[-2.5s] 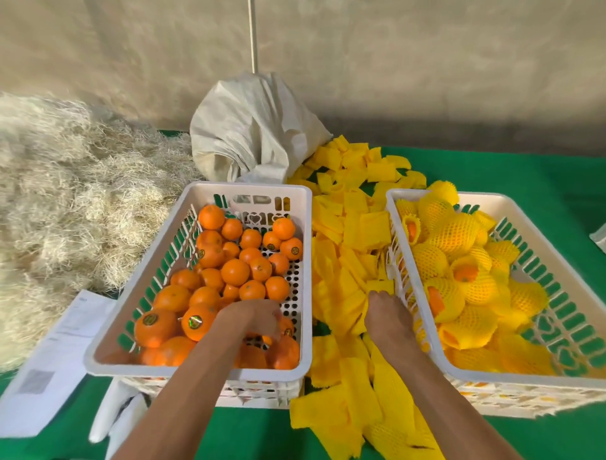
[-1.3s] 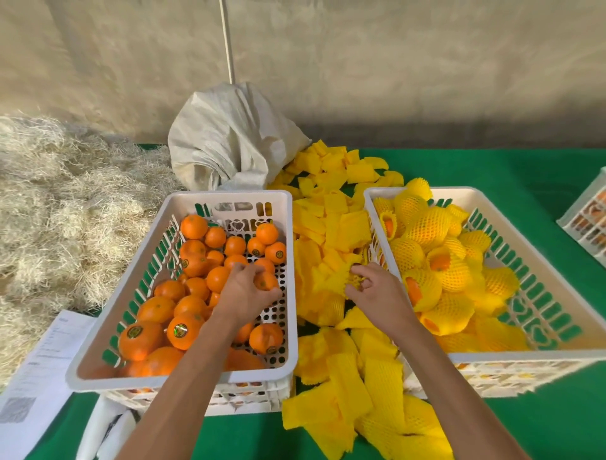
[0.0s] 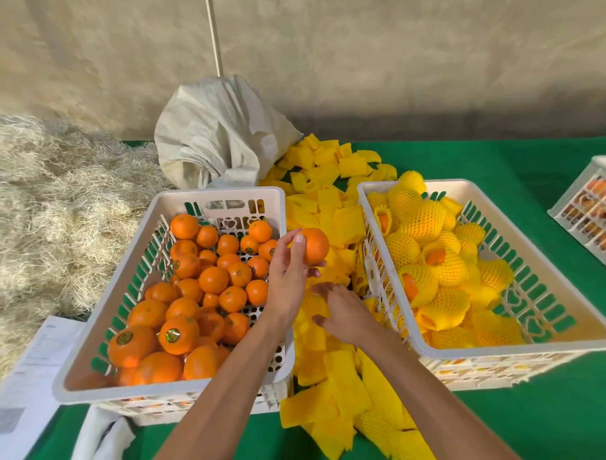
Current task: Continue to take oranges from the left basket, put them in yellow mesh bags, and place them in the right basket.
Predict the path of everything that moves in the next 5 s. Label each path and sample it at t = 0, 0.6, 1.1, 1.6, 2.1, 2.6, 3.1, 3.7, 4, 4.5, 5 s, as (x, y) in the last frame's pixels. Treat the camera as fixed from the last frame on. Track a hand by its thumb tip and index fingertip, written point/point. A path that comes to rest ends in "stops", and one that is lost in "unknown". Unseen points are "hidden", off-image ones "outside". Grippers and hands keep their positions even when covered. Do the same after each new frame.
orange: (312, 246) (306, 247) (312, 251) (311, 252) (311, 250) (299, 247) (308, 249) (342, 254) (353, 259) (360, 259) (326, 245)
yellow foam mesh sleeve: hidden hidden hidden hidden hidden hidden (345, 306) (335, 304) (337, 295) (341, 281) (351, 257)
left hand: (300, 236)/(305, 230) (314, 243)/(309, 240) (323, 248)/(310, 237) (320, 248)/(313, 240) (318, 246)/(307, 236) (302, 241)/(300, 239) (317, 245)/(306, 236) (341, 241)/(339, 252) (348, 238)/(344, 254) (373, 255)/(360, 244) (343, 247)/(317, 228)
right hand: (312, 315)/(311, 286) (329, 306)/(331, 304) (353, 282)/(352, 279) (331, 290)/(325, 285) (331, 314)/(333, 294) (316, 292)/(324, 287) (335, 317)/(346, 299) (331, 307)/(351, 287) (342, 299)/(356, 290) (347, 283)/(344, 250) (345, 261)/(343, 236)

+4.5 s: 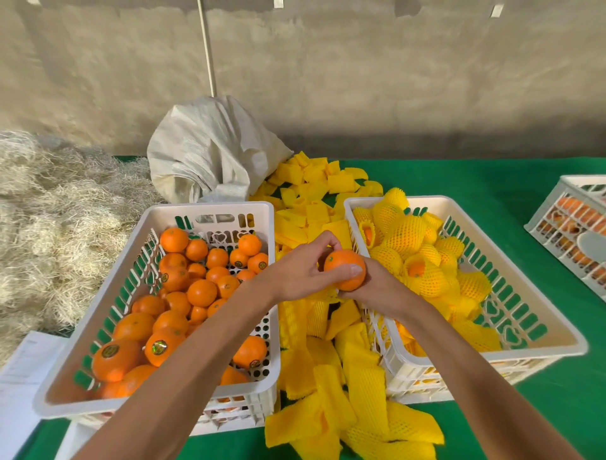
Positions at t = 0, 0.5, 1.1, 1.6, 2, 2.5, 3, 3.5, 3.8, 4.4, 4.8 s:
orange: (345, 270) (313, 256) (328, 278) (340, 273) (342, 270) (353, 261) (417, 257) (494, 321) stops
yellow foam mesh sleeve: (327, 292) (336, 268) (344, 272) (353, 279) (347, 271) (356, 261) (417, 257) (495, 321) stops
left hand: (355, 265)/(343, 255) (329, 259)/(303, 241) (331, 288)/(332, 258) (340, 283)/(349, 258) (356, 283)/(343, 250) (348, 233)/(327, 268) (423, 234)/(415, 256) (301, 249)/(304, 260) (261, 277)/(266, 283) (206, 334)/(188, 305) (196, 334)/(184, 305)
right hand: (332, 293)/(329, 262) (330, 272)/(329, 248) (347, 264)/(349, 275) (362, 247)/(357, 255) (372, 232)/(359, 242) (354, 257)/(357, 243) (432, 238)/(437, 239) (336, 275)/(335, 276) (298, 318)/(298, 293) (297, 309)/(301, 309) (291, 315)/(292, 326)

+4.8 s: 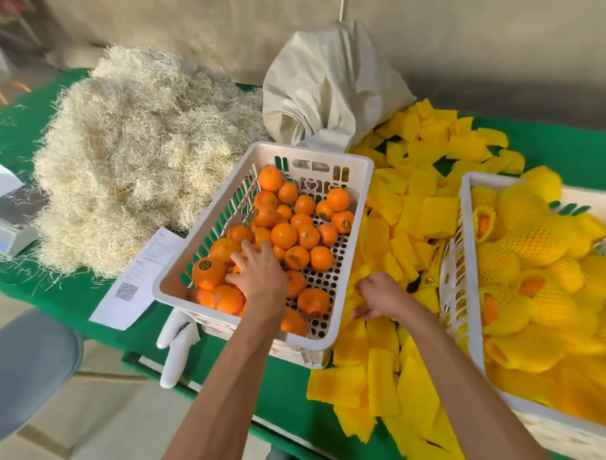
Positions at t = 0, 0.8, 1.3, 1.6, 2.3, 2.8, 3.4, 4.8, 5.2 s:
orange with sticker: (242, 268) (312, 244) (408, 249) (436, 248) (412, 250) (519, 243) (517, 270) (586, 383) (586, 383)
yellow foam mesh sleeve: (356, 299) (368, 306) (382, 281) (388, 282) (417, 249) (525, 245) (515, 268) (584, 383) (584, 383)
left hand: (271, 272)/(266, 244) (323, 233)/(315, 232) (418, 253)/(411, 240) (447, 247)/(430, 242) (408, 259)/(421, 210) (518, 263)/(502, 217) (515, 268)/(506, 250) (344, 239)/(346, 243) (342, 237)/(344, 241)
right hand: (361, 283)/(359, 294) (350, 314)/(373, 277) (380, 292)/(398, 265) (394, 280)/(403, 259) (400, 270)/(424, 206) (510, 271)/(548, 216) (518, 291)/(519, 267) (381, 278)/(393, 277) (377, 285)/(379, 287)

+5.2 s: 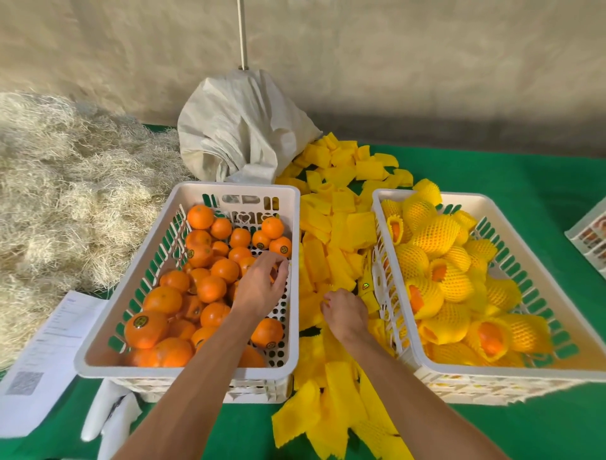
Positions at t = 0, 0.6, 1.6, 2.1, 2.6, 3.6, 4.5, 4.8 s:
orange: (211, 288) (211, 288) (223, 272) (289, 248) (358, 275) (412, 245) (507, 307) (510, 311)
yellow foam mesh sleeve: hidden (331, 302) (325, 285) (320, 278) (346, 297) (421, 242) (493, 285) (509, 284)
left hand: (285, 262)/(288, 265) (293, 258)/(297, 262) (229, 297)/(212, 262) (306, 258)/(292, 235) (366, 271)/(364, 261) (397, 242)/(393, 220) (487, 312)/(474, 286) (513, 321)/(498, 303)
right hand: (324, 300)/(325, 302) (328, 309)/(320, 304) (309, 298)/(321, 255) (306, 292)/(317, 249) (340, 299)/(342, 249) (392, 257)/(409, 205) (500, 258)/(494, 258) (529, 264)/(523, 273)

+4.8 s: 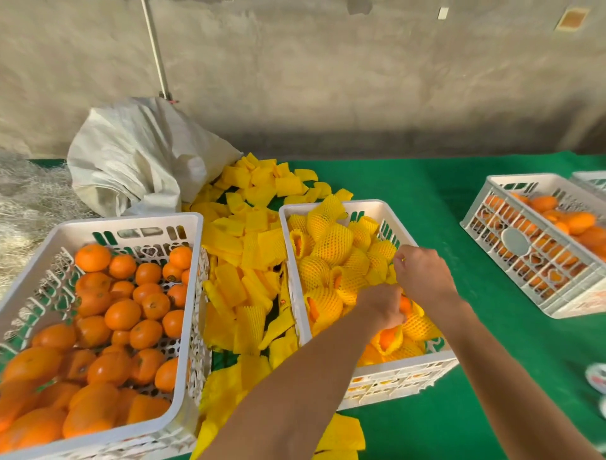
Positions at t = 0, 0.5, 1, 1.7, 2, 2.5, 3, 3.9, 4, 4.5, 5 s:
orange: (401, 304) (359, 258) (252, 240) (243, 261) (239, 259) (275, 274) (282, 262) (370, 255) (374, 251) (374, 252) (380, 297)
yellow foam mesh sleeve: (396, 280) (361, 240) (286, 233) (276, 267) (276, 275) (260, 302) (279, 289) (371, 250) (375, 246) (374, 237) (380, 298)
left hand: (405, 314)/(394, 299) (374, 263)/(363, 259) (253, 233)/(266, 236) (258, 253)/(260, 252) (258, 248)/(257, 246) (288, 260)/(291, 264) (308, 267)/(288, 246) (345, 258)/(356, 236) (347, 256)/(361, 236) (337, 250)/(339, 241) (179, 277)/(181, 277)
right hand: (405, 260)/(402, 268) (372, 245)/(368, 240) (309, 245)/(301, 240) (296, 262)/(290, 273) (289, 283)/(291, 256) (283, 293)/(281, 252) (286, 290)/(284, 260) (358, 269)/(368, 246) (363, 262)/(370, 242) (390, 248)/(379, 247) (243, 283)/(244, 280)

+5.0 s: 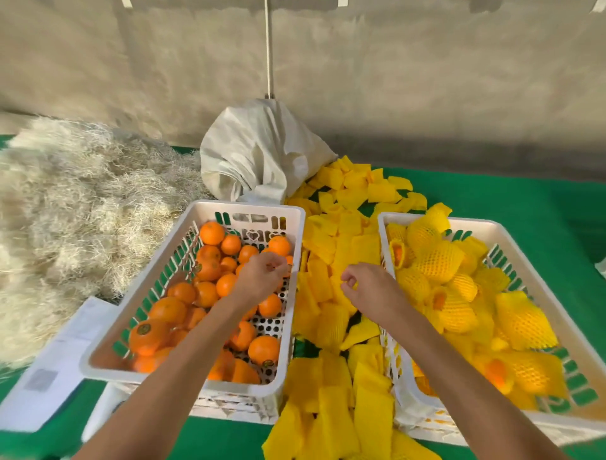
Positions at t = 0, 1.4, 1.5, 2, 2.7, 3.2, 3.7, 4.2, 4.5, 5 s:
orange: (241, 336) (317, 275) (324, 276) (337, 288) (344, 280) (366, 277) (375, 286) (371, 285) (389, 274) (419, 265)
yellow foam mesh sleeve: hidden (351, 274) (359, 276) (358, 287) (365, 281) (348, 309) (357, 314) (378, 292) (383, 286) (409, 261)
left hand: (286, 264)/(286, 265) (348, 277)/(332, 262) (356, 281)/(337, 264) (351, 263)/(342, 277) (360, 281)/(355, 277) (372, 290)/(364, 258) (382, 282)/(369, 284) (385, 300)/(359, 273) (386, 283)/(372, 278) (389, 258)/(393, 240)
right hand: (343, 283)/(342, 280) (340, 269)/(335, 266) (347, 271)/(344, 267) (373, 285)/(359, 287) (367, 283)/(366, 287) (350, 314)/(362, 296) (360, 313)/(364, 280) (358, 313)/(367, 274) (369, 295)/(383, 255) (410, 268)/(415, 249)

